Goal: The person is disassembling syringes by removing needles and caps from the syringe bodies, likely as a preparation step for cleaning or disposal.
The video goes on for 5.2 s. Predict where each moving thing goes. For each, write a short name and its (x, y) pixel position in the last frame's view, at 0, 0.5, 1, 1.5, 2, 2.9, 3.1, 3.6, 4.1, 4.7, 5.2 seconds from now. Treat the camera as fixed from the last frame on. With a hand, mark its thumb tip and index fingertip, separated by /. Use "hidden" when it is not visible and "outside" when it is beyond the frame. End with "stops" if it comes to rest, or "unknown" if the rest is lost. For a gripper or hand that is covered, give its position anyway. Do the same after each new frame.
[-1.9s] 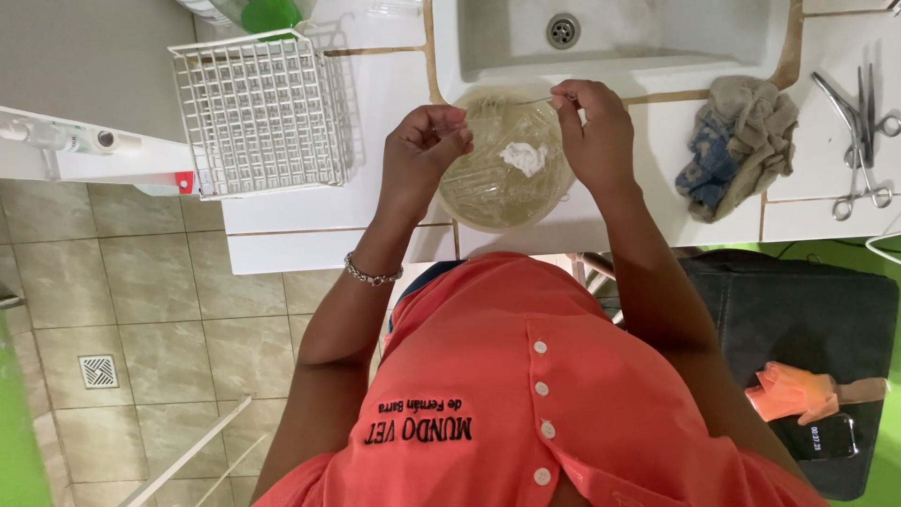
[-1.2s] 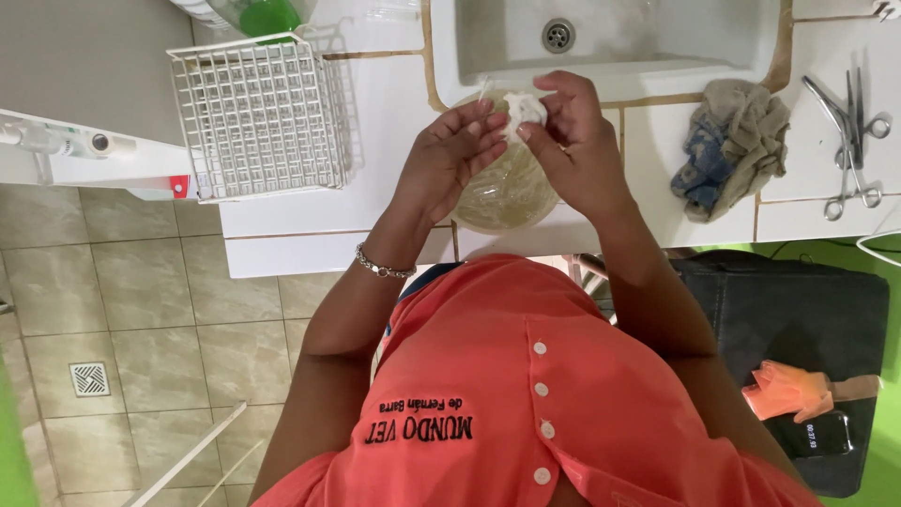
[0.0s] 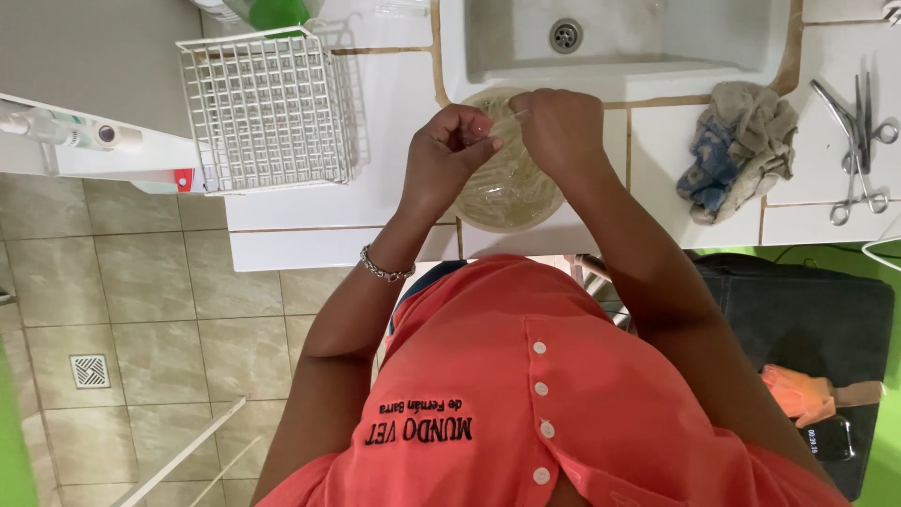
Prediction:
white gauze wad: hidden (526, 109) (523, 124) (531, 142) (520, 149) stops
small clear tube: (503, 120) (492, 109) (502, 116) (510, 123) (499, 59) (425, 3) (422, 6) (421, 7) hidden hidden hidden
left hand: (496, 141)/(487, 130) (487, 119)/(496, 102) (521, 140)/(518, 145) (509, 129)/(518, 114) (475, 69)/(492, 50) (391, 1)/(404, 2) (389, 6)/outside (385, 12)/outside (483, 127)/(493, 128) (484, 144)/(492, 142) (487, 112)/(494, 93)
right hand: (547, 125)/(526, 132) (548, 99)/(532, 83) (536, 105)/(529, 100) (544, 145)/(542, 138) (541, 159)/(535, 140) (552, 153)/(543, 139) (550, 153)/(541, 141) (560, 154)/(551, 143) (558, 121)/(563, 106) (573, 117)/(567, 112) (557, 120)/(549, 111)

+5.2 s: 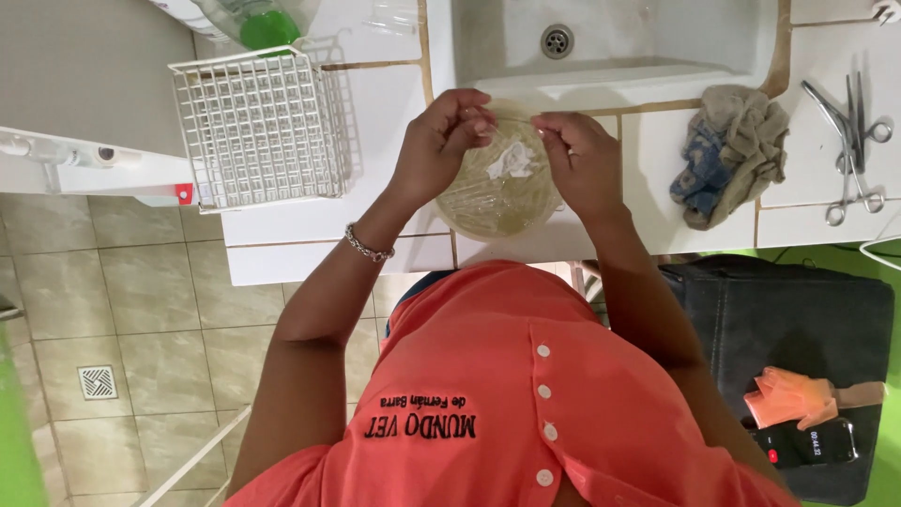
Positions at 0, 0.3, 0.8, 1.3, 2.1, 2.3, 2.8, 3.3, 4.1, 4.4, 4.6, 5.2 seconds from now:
white gauze wad: (514, 162) (514, 162) (514, 162) (514, 162) (514, 162) (514, 162) (514, 162) (510, 116) (518, 118) (505, 137) (510, 170) (511, 157)
thin wire brush with black tip: (512, 120) (542, 133) (515, 139) (536, 133) (506, 128) (544, 118) (521, 113) stops
small clear tube: (483, 115) (475, 119) (495, 133) (483, 126) (491, 126) (476, 114) (469, 114) (469, 95) (506, 139) (471, 96) (451, 70) (399, 5)
left hand: (477, 121)/(484, 102) (452, 112)/(455, 101) (472, 125)/(477, 115) (463, 124)/(465, 113) (481, 126)/(478, 110) (448, 114)/(445, 100) (451, 131)/(444, 122) (453, 124)/(464, 112) (495, 141)/(505, 134) (488, 151)/(491, 126) (470, 157)/(484, 146) outside
right hand: (548, 127)/(539, 118) (608, 141)/(602, 136) (565, 148)/(558, 146) (602, 137)/(597, 134) (571, 133)/(569, 131) (609, 122)/(609, 121) (543, 113)/(571, 74) (523, 130)/(522, 110) (525, 118)/(513, 114) (500, 145)/(502, 145) (504, 175)/(509, 167) (510, 172)/(507, 151)

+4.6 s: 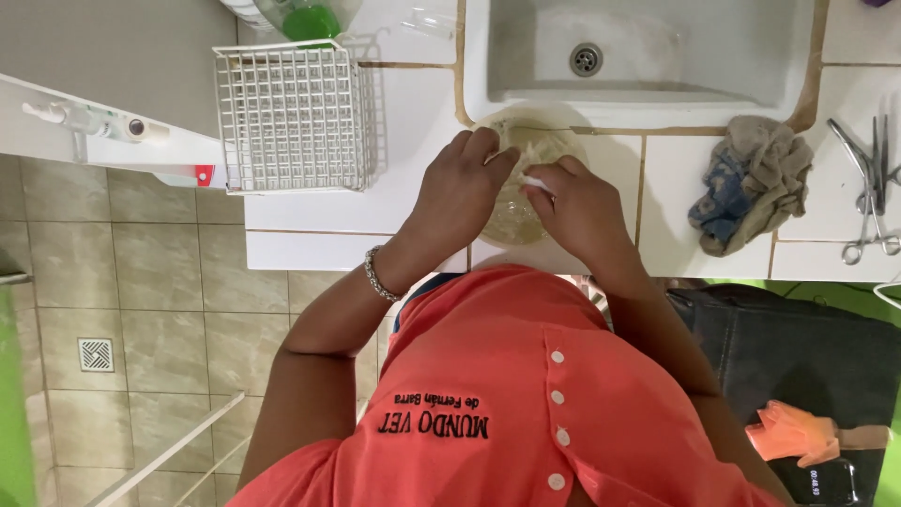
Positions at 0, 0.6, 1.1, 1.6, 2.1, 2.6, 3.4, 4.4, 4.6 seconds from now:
white gauze wad: (534, 180) (536, 167) (542, 156) stops
thin wire brush with black tip: (549, 126) (549, 126) (549, 126) (551, 124) (563, 130) (573, 139) (553, 152) (548, 160) (568, 152)
small clear tube: (485, 78) (439, 11) (434, 12) hidden hidden hidden hidden hidden hidden
small clear tube: hidden hidden hidden hidden (504, 127) (524, 135) (536, 153) (535, 162) (522, 162)
left hand: (497, 163)/(512, 154) outside outside (510, 144)/(517, 140) (493, 120)/(497, 100) (513, 144)/(532, 124) (522, 157)/(542, 145) (532, 168)/(553, 151) (512, 167)/(527, 150)
right hand: (528, 184)/(533, 177) (535, 182)/(533, 162) (551, 162)/(559, 150) (577, 131)/(580, 116) (613, 134)/(610, 137) (651, 149)/(647, 153) (599, 141)/(596, 143) (586, 146)/(583, 150) (634, 129)/(633, 130)

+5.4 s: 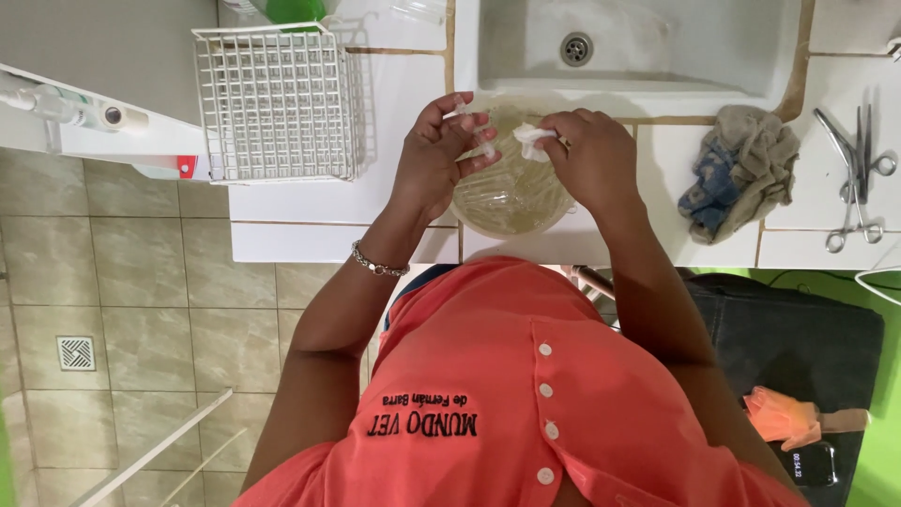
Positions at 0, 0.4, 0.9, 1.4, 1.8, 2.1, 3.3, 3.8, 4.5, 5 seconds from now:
white gauze wad: (532, 141) (526, 130) (516, 114) (536, 132) (540, 176) (539, 172) (535, 158) (534, 166) stops
thin wire brush with black tip: (524, 113) (524, 113) (524, 113) (524, 113) (524, 113) (524, 113) (524, 113) (530, 115) (564, 123) (564, 128)
small clear tube: (469, 132) (475, 126) (505, 140) (530, 151) (526, 128) (503, 91) outside hidden hidden hidden
left hand: (472, 124)/(470, 103) (480, 131)/(481, 112) (504, 136)/(507, 117) (527, 125)/(532, 120) (531, 122)/(531, 114) (526, 172)/(536, 151) outside (473, 140)/(460, 127) (507, 136)/(512, 126) (518, 141)/(528, 131)
right hand: (546, 138)/(543, 127) (521, 116)/(525, 128) (541, 127)/(518, 110) (551, 136)/(536, 131) (535, 177)/(533, 174) (544, 186)/(542, 183) (548, 149)/(539, 131) (551, 124)/(548, 114) (631, 111)/(623, 114) (624, 114)/(613, 116)

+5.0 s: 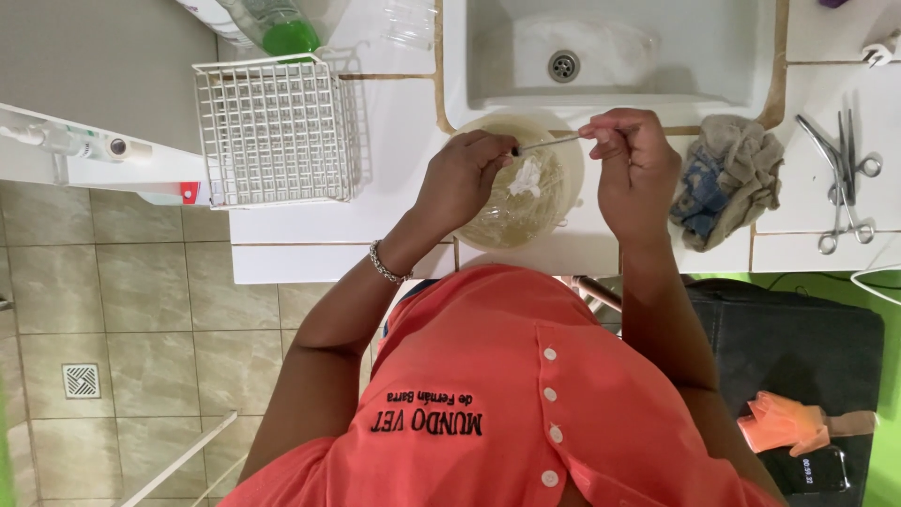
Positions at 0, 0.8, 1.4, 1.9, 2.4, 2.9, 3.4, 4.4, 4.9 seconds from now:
white gauze wad: (525, 177) (525, 177) (525, 177) (525, 177) (525, 177) (518, 134) (516, 134) (522, 157) (533, 177)
thin wire brush with black tip: (549, 142) (532, 152) (527, 156) (476, 152) (494, 127) stops
small clear tube: (507, 154) (522, 156) (517, 159) (455, 143) (463, 143) (482, 150) (486, 146) (513, 150) (517, 167)
left hand: (509, 156)/(518, 145) (525, 158)/(533, 149) (516, 162)/(525, 154) (448, 148)/(454, 132) (467, 147)/(471, 135) (474, 136)/(479, 120) (479, 135)/(482, 122) (513, 142)/(521, 127) (513, 142)/(520, 147)
right hand: (607, 126)/(597, 129) (565, 135)/(558, 136) (557, 139)/(549, 138) (504, 135)/(515, 122) (521, 156)/(529, 121) (519, 132)/(518, 128) (529, 129)/(532, 128) (531, 151)/(530, 147) (534, 173)/(532, 165)

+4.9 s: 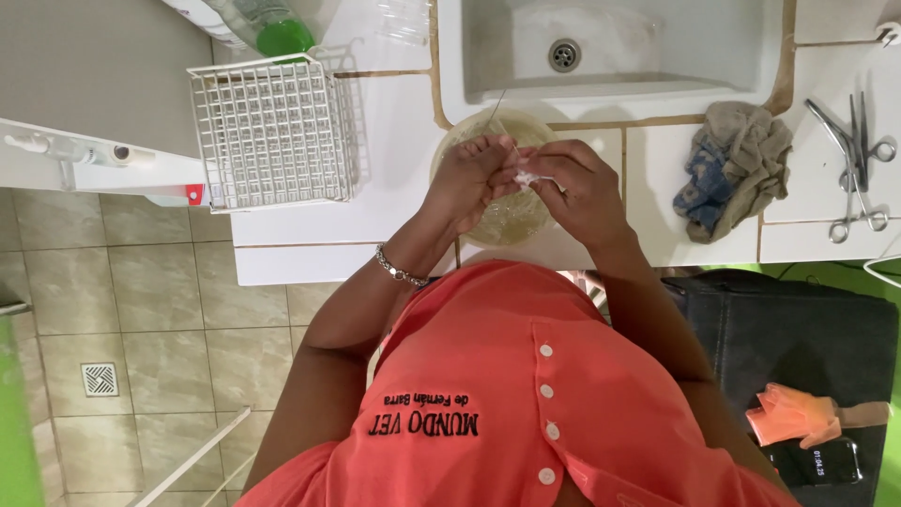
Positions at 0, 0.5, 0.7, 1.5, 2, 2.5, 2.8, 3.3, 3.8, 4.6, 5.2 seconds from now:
white gauze wad: (528, 177) (533, 163) (527, 162) (506, 158) hidden hidden hidden (527, 131) stops
thin wire brush with black tip: (493, 117) (493, 117) (493, 117) (493, 117) (493, 117) (493, 117) (493, 117) (493, 117) (516, 89) (541, 75) (568, 80)
small clear tube: (512, 166) (478, 101) (466, 78) outside hidden hidden hidden hidden hidden hidden hidden
left hand: (508, 141)/(515, 146) (501, 181)/(500, 184) (492, 188)/(504, 171) outside (417, 32)/outside (467, 1)/outside (501, 123)/(493, 116) (486, 139)/(485, 123) (475, 140)/(480, 143) (476, 110)/(486, 118) (468, 106)/(491, 93)
right hand: (529, 174)/(527, 165) (536, 160)/(523, 153) (528, 160)/(516, 142) (520, 164)/(508, 145) (493, 166)/(492, 141) (530, 155)/(522, 132) (530, 143)/(519, 134) (548, 91)/(554, 61) (552, 65)/(557, 62) (576, 68)/(572, 67) (627, 71)/(635, 69)

